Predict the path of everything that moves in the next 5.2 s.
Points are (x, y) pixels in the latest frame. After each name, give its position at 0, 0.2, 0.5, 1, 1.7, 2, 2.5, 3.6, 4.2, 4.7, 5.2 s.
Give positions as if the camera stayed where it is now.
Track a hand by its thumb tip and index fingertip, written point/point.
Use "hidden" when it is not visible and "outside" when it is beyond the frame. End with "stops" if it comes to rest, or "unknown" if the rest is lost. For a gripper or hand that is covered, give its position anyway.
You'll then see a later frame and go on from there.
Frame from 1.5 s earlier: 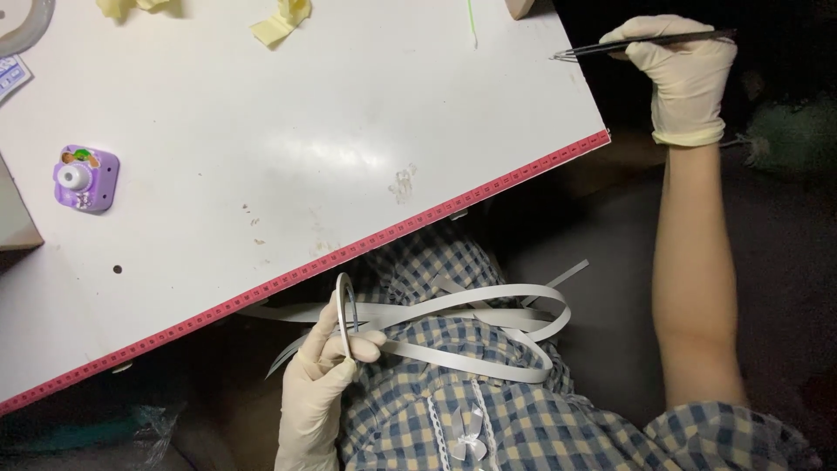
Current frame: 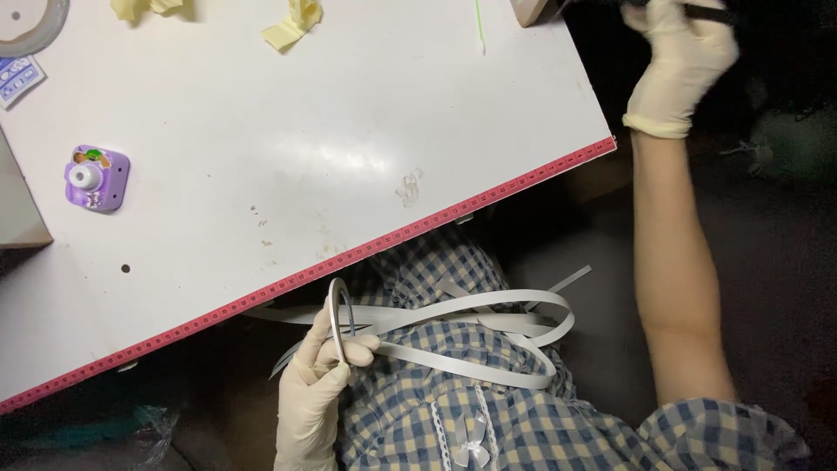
black tweezers: (660, 7) (672, 35) (690, 81) (678, 111) (676, 112) (680, 108) (673, 102) (685, 44) (668, 59) (674, 2) (648, 66)
thin white tape roll: (341, 322) (347, 319) (346, 318) (353, 318) (349, 319) (347, 319) (346, 318) (336, 318) (337, 320) (333, 320) (322, 323)
small whitish tape scrap: hidden hidden (599, 79) (585, 96) (588, 93) (590, 94) (585, 80) (573, 60) (568, 65) (577, 20) (550, 87)
left hand: (344, 364)/(334, 305) (350, 362)/(339, 304) (348, 361)/(340, 303) (354, 362)/(344, 301) (351, 361)/(342, 302) (350, 360)/(340, 302) (348, 357)/(338, 300) (337, 354)/(329, 299) (338, 356)/(330, 299) (335, 355)/(325, 302) (338, 366)/(316, 306)
right hand: outside/(656, 4) outside (674, 70)/(666, 68) (644, 105)/(650, 93) (639, 105)/(647, 92) (645, 99)/(650, 88) (641, 85)/(649, 81) (659, 40)/(662, 29) (641, 50)/(641, 48) outside unknown

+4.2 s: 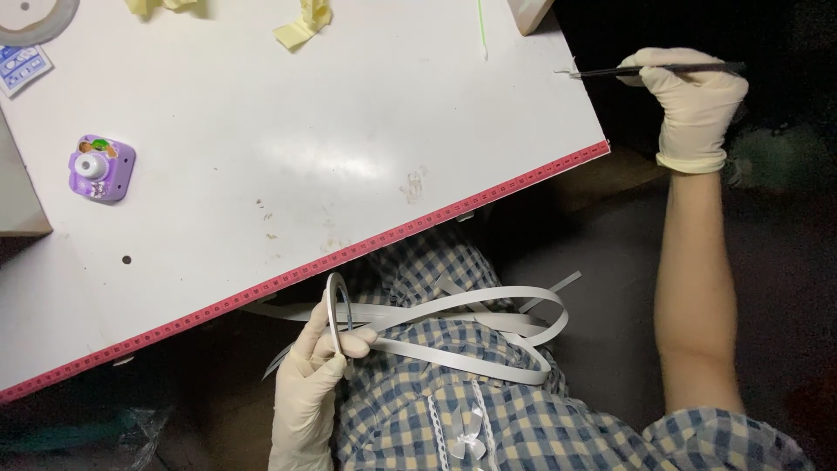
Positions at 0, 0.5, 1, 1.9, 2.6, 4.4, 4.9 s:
black tweezers: (659, 69) (665, 16) (641, 75) (587, 210) (524, 312) (458, 447) hidden
thin white tape roll: (339, 315) (334, 316) (324, 318) (296, 156) (302, 150) stops
small whitish tape scrap: (565, 72) (574, 30) (548, 92) (491, 233) hidden hidden hidden
left hand: (339, 351)/(330, 296) (336, 350)/(325, 299) (339, 360)/(317, 302) (350, 233)/(315, 174) (444, 400)/(443, 398) (446, 451)/(347, 395) outside/(328, 458)
right hand: (634, 60)/(634, 58) outside/(643, 13) unknown

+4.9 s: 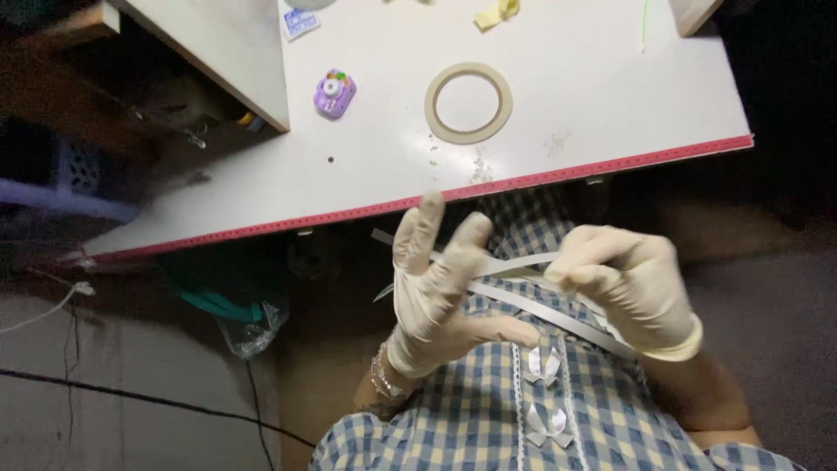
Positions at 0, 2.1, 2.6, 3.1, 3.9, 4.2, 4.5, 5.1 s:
black tweezers: hidden (577, 318) (645, 253) (593, 257) (625, 263) (636, 265) (642, 265) (586, 241)
left hand: (542, 343)/(485, 250) (503, 335)/(451, 210) (517, 345)/(493, 200) (548, 291)/(541, 271) (542, 304)/(552, 283) (524, 222)/(508, 222) (552, 230)/(522, 139) (525, 320)/(541, 183)
right hand: (572, 277)/(561, 279) (532, 367)/(507, 310) (583, 262)/(584, 275) (542, 270)/(534, 277) (543, 296)/(509, 276) (605, 261)/(564, 249) (592, 261)/(583, 236) (529, 226)/(530, 181)

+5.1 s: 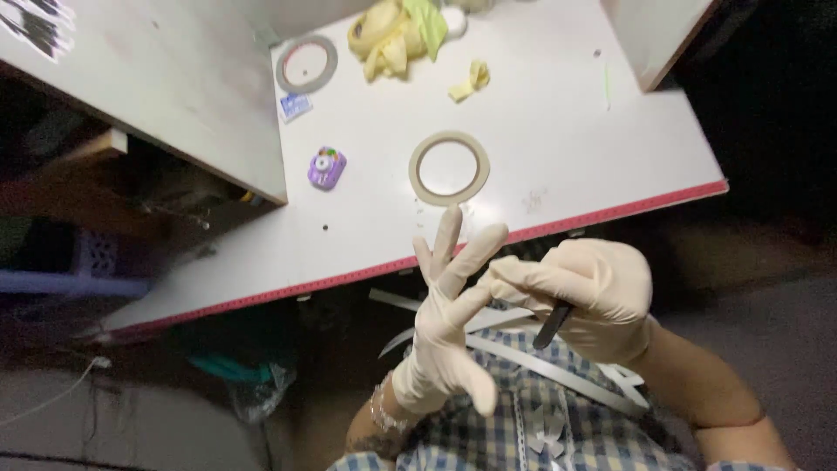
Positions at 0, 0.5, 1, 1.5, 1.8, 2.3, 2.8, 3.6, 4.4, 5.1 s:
black tweezers: (557, 318) (544, 67) (493, 49) (489, 74) (485, 240) (526, 268) (624, 257) hidden (754, 317) (616, 328)
thin white tape roll: (449, 167) (449, 167) (449, 167) (449, 167) (449, 167) (449, 167) (449, 167) (449, 167) (459, 182) (508, 305)
small crumpled yellow tape wad: (471, 81) (471, 81) (478, 73) (460, 89) (452, 248) (480, 269) (457, 267) hidden (277, 73) (277, 73)
left hand: (491, 415)/(493, 282) (397, 396)/(443, 283) (359, 366)/(406, 280) (378, 316)/(407, 262) (451, 257)/(441, 217) (462, 265)/(479, 265) (443, 259)/(456, 250) (422, 102)/(402, 58) (473, 198)/(469, 196) (438, 304)/(476, 307)
right hand: (503, 303)/(499, 261) (506, 88)/(523, 96) (477, 80)/(502, 64) (463, 95)/(470, 75) (450, 251)/(448, 220) (494, 287)/(472, 250) (568, 274)/(534, 226) (743, 283)/(699, 262) (744, 281)/(708, 252) (548, 303)/(559, 289)

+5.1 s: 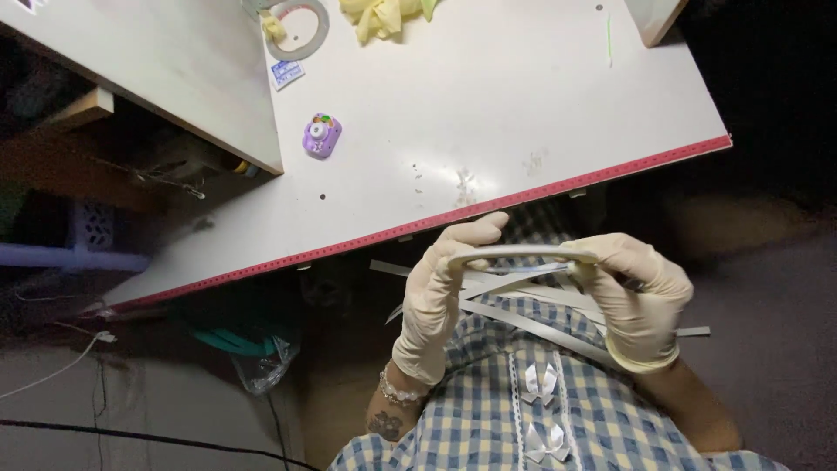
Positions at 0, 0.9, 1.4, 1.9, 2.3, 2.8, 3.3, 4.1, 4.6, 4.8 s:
black tweezers: (628, 281) (639, 281) (597, 294) (544, 314) (594, 307) (582, 332) (581, 335) (588, 323) (577, 329) (576, 331)
thin white tape roll: (519, 258) (515, 257) (483, 239) (502, 244) (525, 276) (507, 322) (488, 305) (524, 348) (537, 348) (536, 349)
left hand: (447, 259)/(486, 263) (475, 247)/(454, 207) (468, 234)/(472, 205) (487, 239)/(493, 207) (507, 276)/(448, 201) (496, 291)/(492, 268) (468, 272)/(466, 251) (508, 365)/(513, 362) (542, 358)/(540, 381) (541, 359)/(552, 367)
right hand: (558, 259)/(570, 245) (580, 270)/(571, 245) (523, 286)/(529, 240) (480, 315)/(497, 260) (529, 316)/(512, 285) (531, 341)/(508, 332) (533, 343)/(507, 319) (540, 328)/(558, 349) (536, 345)/(544, 346) (530, 344)/(546, 354)

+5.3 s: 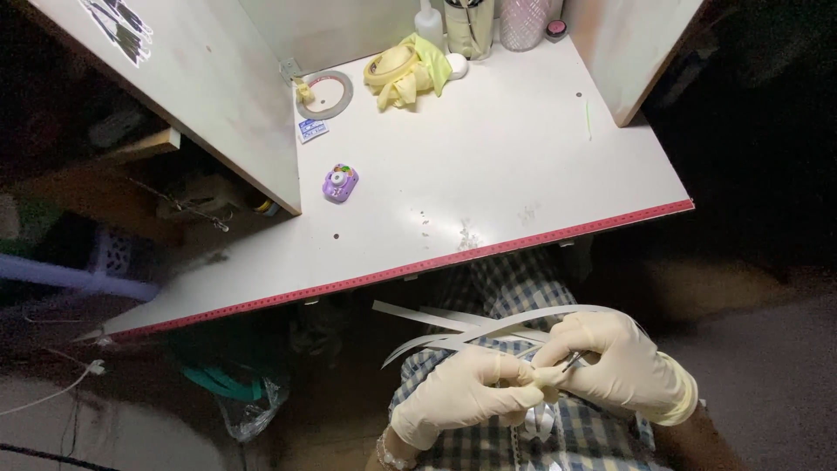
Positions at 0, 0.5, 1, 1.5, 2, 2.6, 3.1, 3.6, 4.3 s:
black tweezers: (570, 362) (677, 325) (662, 344) (640, 407) (639, 412) (656, 412) (666, 412) (682, 387) (728, 302)
thin white tape roll: (534, 377) (537, 339) (500, 305) (524, 326) (535, 341) (538, 347) (539, 347) (531, 336) (453, 291)
left hand: (541, 394)/(550, 401) (528, 369)/(544, 371) (510, 341)/(527, 314) (525, 371)/(548, 349) (532, 388)/(558, 370) (533, 395)/(559, 381) (532, 391)/(556, 379) (524, 375)/(548, 361) (396, 305)/(442, 314)
right hand: (531, 373)/(538, 381) (613, 300)/(585, 305) (709, 344)/(637, 348) (637, 453)/(608, 389) (646, 465)/(614, 398) (650, 458)/(628, 396) (662, 461)/(635, 398) (676, 421)/(652, 375) (723, 289)/(712, 282)

